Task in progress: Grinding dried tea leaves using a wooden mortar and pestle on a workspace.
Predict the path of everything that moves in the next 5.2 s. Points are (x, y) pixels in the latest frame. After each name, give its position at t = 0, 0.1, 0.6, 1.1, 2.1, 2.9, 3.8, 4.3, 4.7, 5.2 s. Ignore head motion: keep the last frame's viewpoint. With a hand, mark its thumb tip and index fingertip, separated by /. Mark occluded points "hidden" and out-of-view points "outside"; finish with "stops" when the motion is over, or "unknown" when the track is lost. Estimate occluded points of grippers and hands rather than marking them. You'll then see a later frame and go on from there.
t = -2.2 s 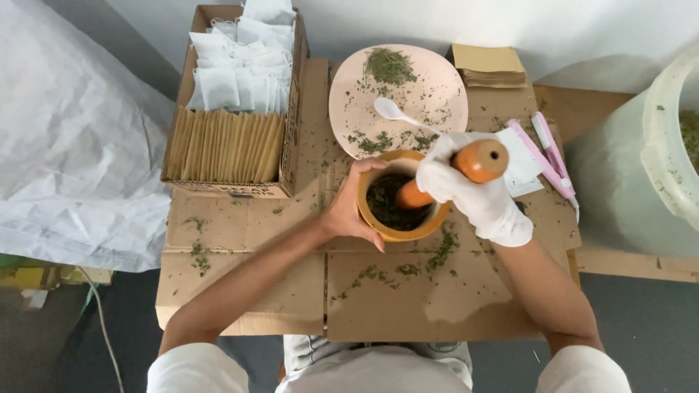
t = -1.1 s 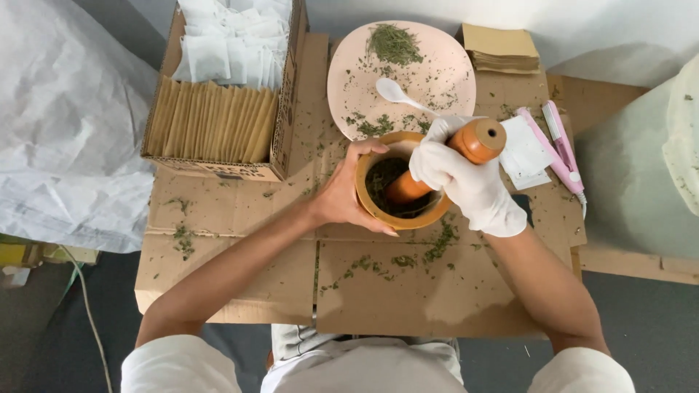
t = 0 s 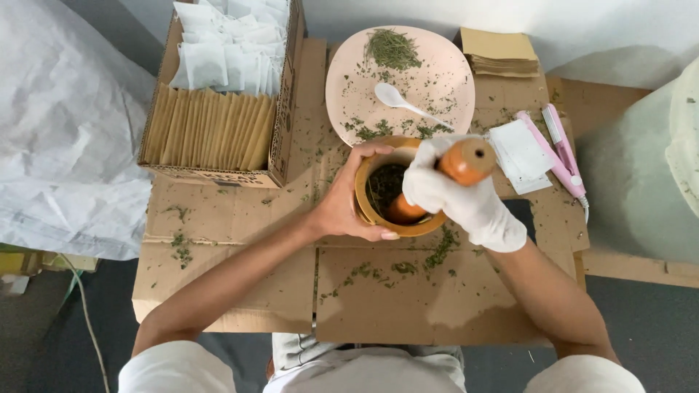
orange wooden pestle: (446, 176) (449, 162) (434, 177) (451, 174) (464, 171) (444, 179) (444, 184) (463, 186) (452, 174) (462, 177)
right hand: (410, 156)/(419, 163) (409, 157)/(419, 164) (408, 173)/(418, 183) (415, 161)/(425, 175) (417, 172)/(430, 186) (403, 166)/(417, 179) (398, 163)/(413, 180) (404, 155)/(417, 168) (413, 161)/(428, 178) (418, 198)/(438, 202)

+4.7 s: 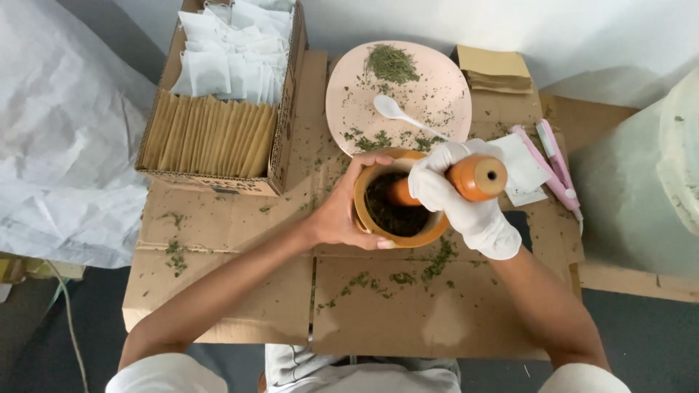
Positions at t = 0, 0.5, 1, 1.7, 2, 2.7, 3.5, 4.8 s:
orange wooden pestle: (453, 182) (464, 185) (457, 190) (442, 170) (439, 179) (427, 185) (437, 178) (447, 184)
right hand: (414, 169)/(430, 186) (421, 206)/(441, 210) (458, 148)/(467, 163) (402, 159)/(414, 175) (399, 162)/(413, 180) (386, 182)/(400, 194) (379, 176)/(394, 187) (407, 169)/(419, 176)

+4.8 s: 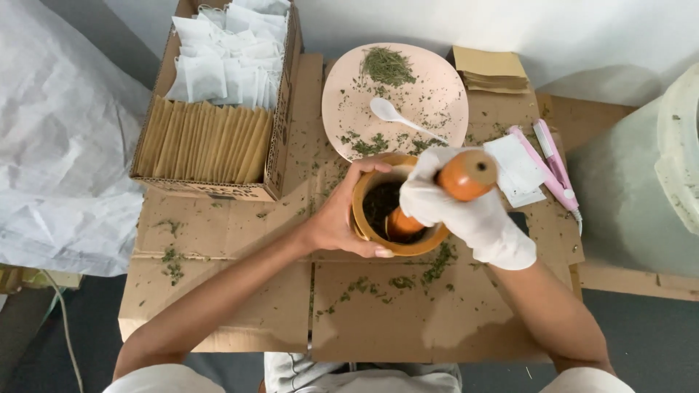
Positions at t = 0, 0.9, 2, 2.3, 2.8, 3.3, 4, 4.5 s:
orange wooden pestle: (446, 190) (440, 196) (435, 192) (429, 196) (425, 198) (442, 178) (458, 188) (440, 194)
right hand: (406, 175)/(418, 182) (409, 168)/(420, 183) (397, 179)/(412, 190) (379, 192)/(399, 202) (379, 197)/(398, 199) (383, 184)/(401, 197) (407, 194)/(423, 199) (396, 192)/(411, 199)

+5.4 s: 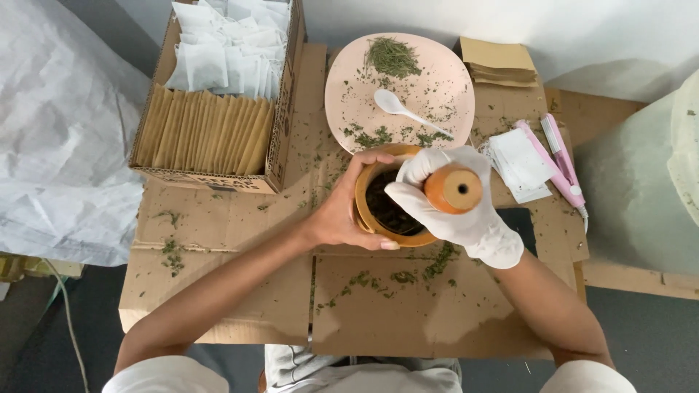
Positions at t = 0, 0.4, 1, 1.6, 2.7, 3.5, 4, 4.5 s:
orange wooden pestle: (439, 191) (439, 182) (439, 200) (444, 176) (472, 190) (475, 177) (461, 178) (483, 179)
right hand: (406, 181)/(417, 192) (409, 168)/(418, 182) (390, 186)/(405, 200) (397, 163)/(410, 177) (416, 176)/(431, 181) (474, 171)/(464, 181) (438, 157)/(450, 165) (434, 172)/(445, 183)

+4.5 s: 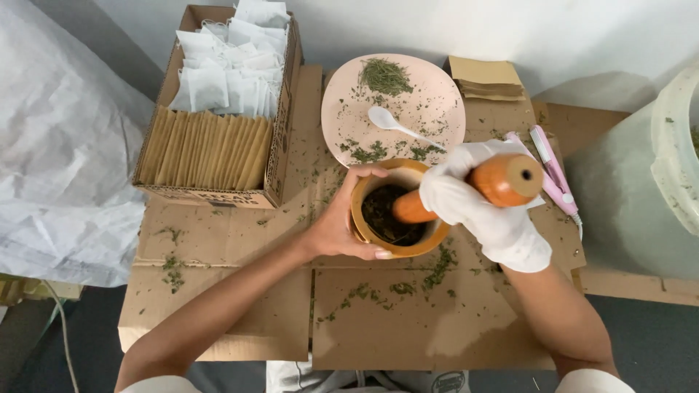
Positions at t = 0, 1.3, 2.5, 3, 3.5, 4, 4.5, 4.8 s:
orange wooden pestle: (473, 188) (434, 204) (453, 185) (433, 196) (453, 191) (434, 186) (459, 186) (468, 189)
right hand: (426, 183)/(437, 193) (391, 189)/(406, 201) (414, 177)/(429, 193) (398, 185)/(413, 201) (403, 180)/(421, 191) (394, 174)/(413, 190) (406, 177)/(425, 194) (413, 175)/(433, 193)

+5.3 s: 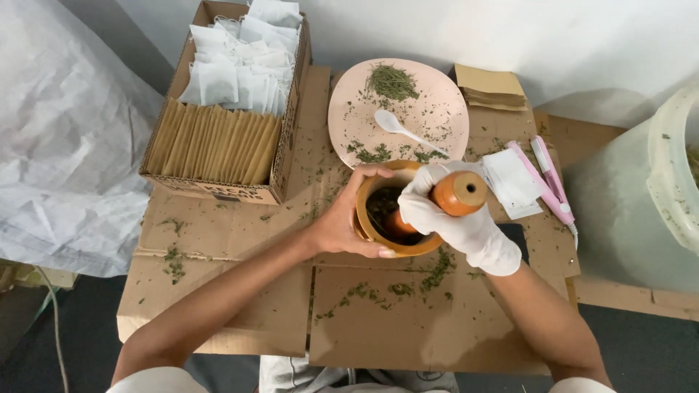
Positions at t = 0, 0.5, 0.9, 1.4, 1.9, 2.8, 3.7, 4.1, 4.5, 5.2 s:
orange wooden pestle: (440, 202) (456, 197) (488, 196) (431, 213) (462, 192) (451, 181) (444, 185) (439, 178) (432, 181) (433, 206)
right hand: (398, 184)/(416, 203) (408, 184)/(427, 204) (432, 190)/(452, 210) (402, 194)/(421, 215) (410, 183)/(429, 200) (421, 188)/(439, 189) (395, 180)/(414, 194) (400, 159)/(414, 177) (395, 167)/(410, 178) (395, 178)/(407, 189)

